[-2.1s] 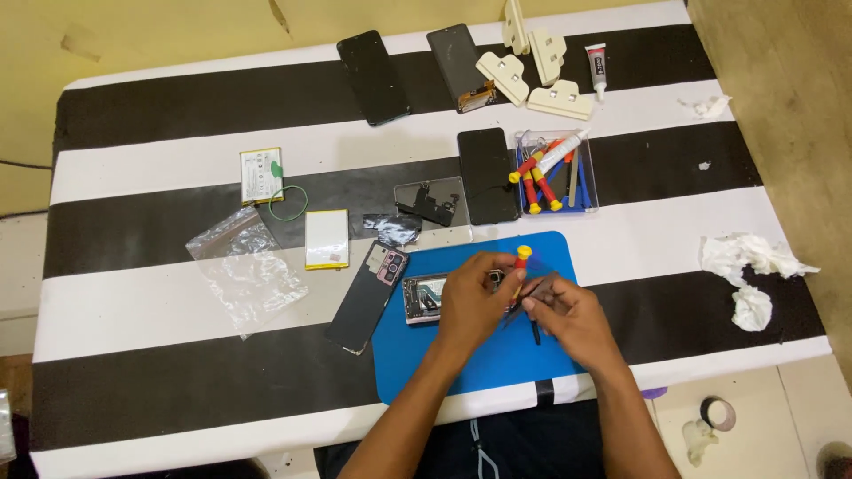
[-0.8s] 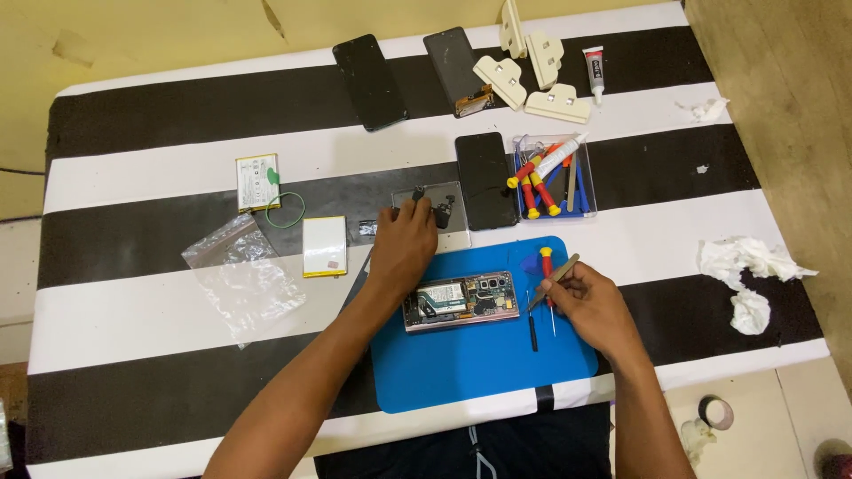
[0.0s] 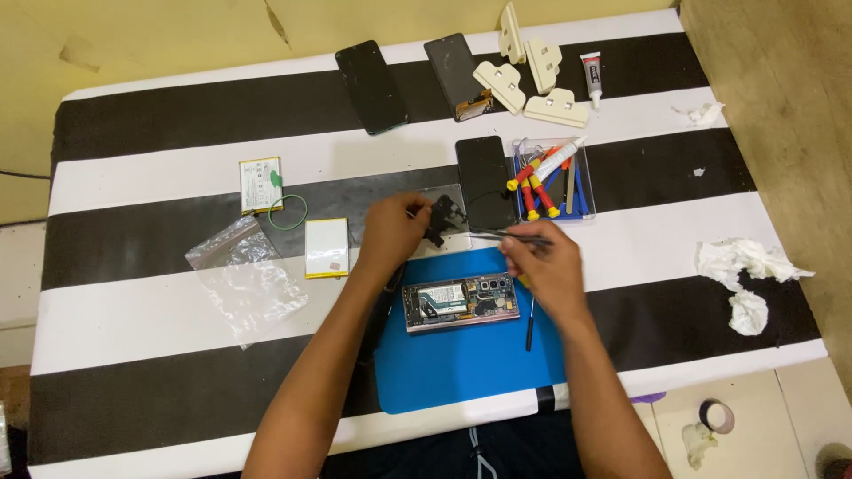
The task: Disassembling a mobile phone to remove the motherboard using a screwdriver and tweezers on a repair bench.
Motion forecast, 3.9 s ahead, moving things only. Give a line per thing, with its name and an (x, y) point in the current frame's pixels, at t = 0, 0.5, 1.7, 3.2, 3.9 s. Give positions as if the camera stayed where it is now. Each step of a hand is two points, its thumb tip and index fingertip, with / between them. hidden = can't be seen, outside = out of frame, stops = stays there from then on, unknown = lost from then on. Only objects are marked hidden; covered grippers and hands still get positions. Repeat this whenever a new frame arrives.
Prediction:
metal tweezers: (506, 237) (479, 229) (460, 229) (482, 242) (493, 233)
right hand: (506, 240)/(509, 231) (479, 232)/(478, 221) (473, 233)/(470, 224) (490, 245)/(485, 237) (496, 239)/(494, 229)

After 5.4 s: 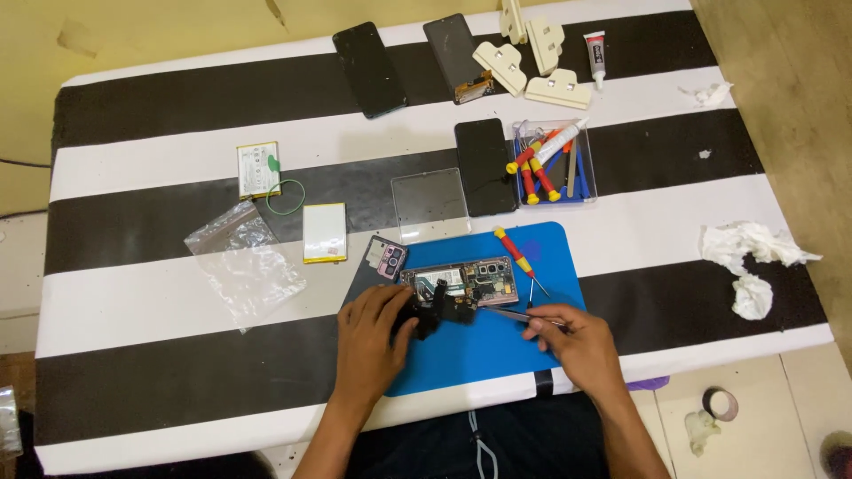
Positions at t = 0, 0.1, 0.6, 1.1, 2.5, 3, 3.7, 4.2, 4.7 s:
metal tweezers: (520, 317) (519, 319) (502, 311) (498, 323) (601, 280) (613, 293) (545, 281) (547, 283) (541, 291)
black motherboard cover with flexible sheet: (442, 309) (442, 310) (437, 310) (429, 326) (535, 259) (519, 267) (505, 268) (506, 267) (511, 274)
opened pink phone with exposed internals: (461, 286) (461, 286) (461, 286) (461, 286) (462, 286) (448, 302) (440, 309) stops
left hand: (413, 320)/(410, 291) (411, 321)/(408, 293) (407, 323)/(402, 297) (385, 316)/(382, 294) (441, 316)/(426, 265) (426, 337)/(414, 282) (420, 342)/(407, 294) (421, 342)/(418, 290) (422, 339)/(416, 299)
right hand: (533, 322)/(526, 314) (527, 324)/(521, 316) (512, 311)/(512, 313) (503, 319)/(504, 325) (610, 278)/(607, 283) (613, 291)/(619, 296) (547, 277)/(550, 276) (545, 281)/(550, 279) (540, 297)/(549, 295)

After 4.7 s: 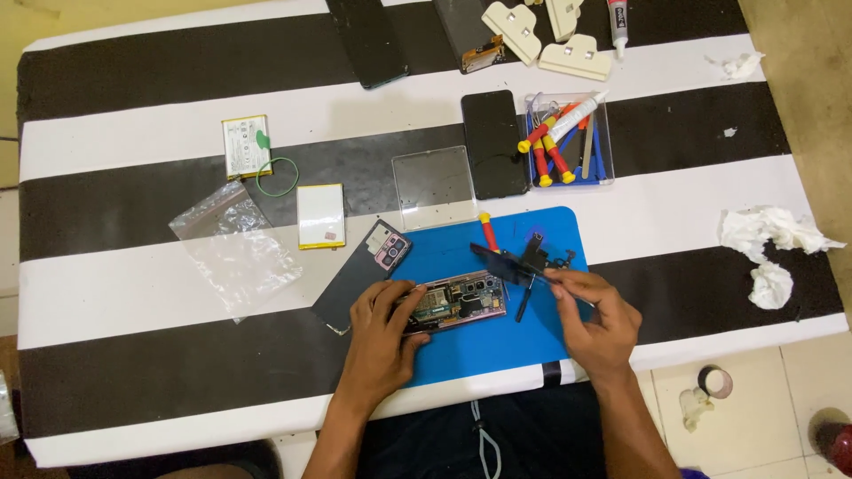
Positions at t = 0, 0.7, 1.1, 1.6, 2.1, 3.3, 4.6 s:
metal tweezers: (556, 283) (571, 293) (574, 292) (568, 293) (558, 293) stops
right hand: (555, 290)/(564, 289) (575, 288)/(581, 290) (590, 284)/(591, 282) (577, 285)/(577, 283) (568, 287)/(571, 282) (568, 286)/(578, 280) (556, 289)/(574, 275)

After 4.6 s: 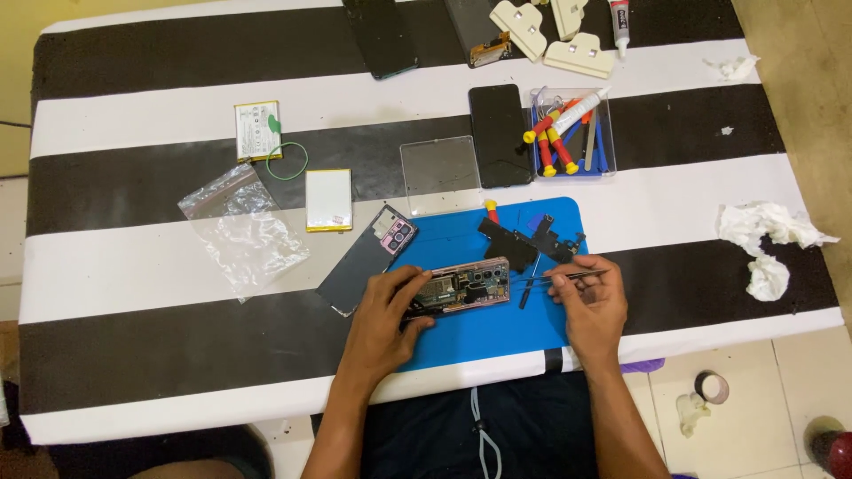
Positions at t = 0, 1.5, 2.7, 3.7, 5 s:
metal tweezers: (562, 277) (556, 278) (554, 275) (555, 275) (495, 266)
opened pink phone with exposed internals: (453, 289) (454, 287) (454, 292) (437, 303) (450, 285)
left hand: (431, 316)/(431, 273) (430, 317)/(428, 271) (430, 331)/(415, 266) (451, 340)/(398, 315) (433, 312)/(423, 297)
right hand: (559, 273)/(577, 259) (560, 272)/(573, 259) (560, 270)/(568, 258) (559, 270)/(568, 258) (493, 265)/(507, 228)

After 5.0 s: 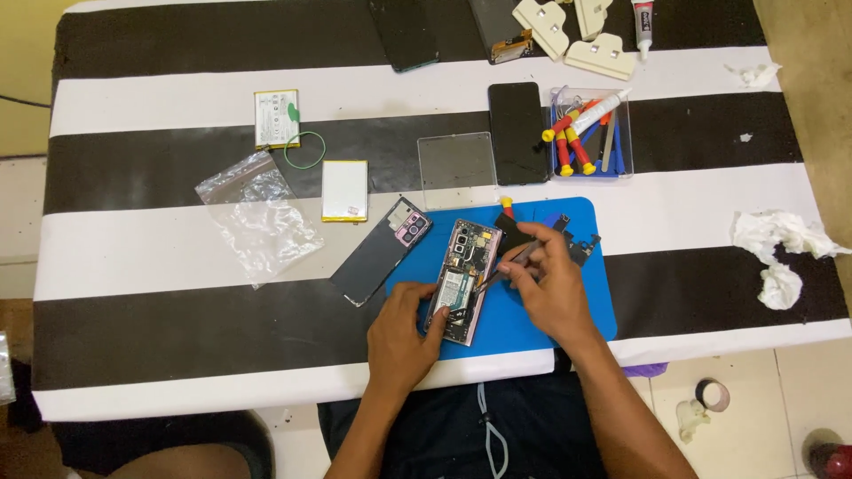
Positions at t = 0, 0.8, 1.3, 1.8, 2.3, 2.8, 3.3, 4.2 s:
metal tweezers: (509, 265) (507, 263) (499, 266) (548, 266) (552, 268) (514, 255) (511, 250) (506, 250)
left hand: (445, 309)/(435, 293) (444, 309)/(435, 289) (444, 308)/(436, 289) (448, 314)/(446, 294) (472, 300)/(458, 284) (473, 302)/(461, 285) (473, 306)/(476, 292) (469, 305)/(474, 291)
right hand: (506, 264)/(522, 228) (499, 263)/(514, 227) (490, 268)/(502, 234) (554, 256)/(569, 231) (545, 267)/(573, 238) (512, 249)/(530, 219) (509, 244)/(524, 215) (500, 244)/(512, 218)

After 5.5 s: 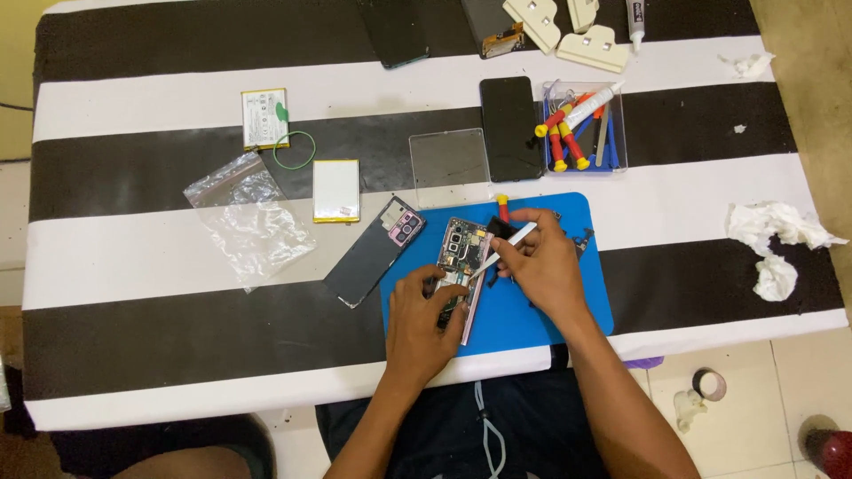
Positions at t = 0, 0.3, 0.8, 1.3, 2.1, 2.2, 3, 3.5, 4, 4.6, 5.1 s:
metal tweezers: (503, 250) (500, 246) (496, 245) (522, 248) (533, 288) (524, 292) (490, 292) (500, 301) (507, 303) (507, 316) (511, 308)
left hand: (460, 302)/(464, 294) (460, 303)/(462, 298) (460, 306)/(472, 292) (460, 306)/(470, 288) (442, 300)/(459, 276) (440, 302)/(451, 276) (440, 304)/(450, 282) (439, 303)/(451, 285) (440, 303)/(452, 283) (445, 306)/(450, 282) (476, 345)/(440, 282)
right hand: (495, 243)/(514, 219) (492, 241)/(507, 211) (488, 239)/(501, 208) (517, 240)/(535, 214) (535, 284)/(559, 255) (525, 288)/(547, 256) (489, 286)/(501, 251) (495, 296)/(512, 281) (509, 294)/(524, 287) (508, 310)/(530, 311) (506, 296)/(525, 295)

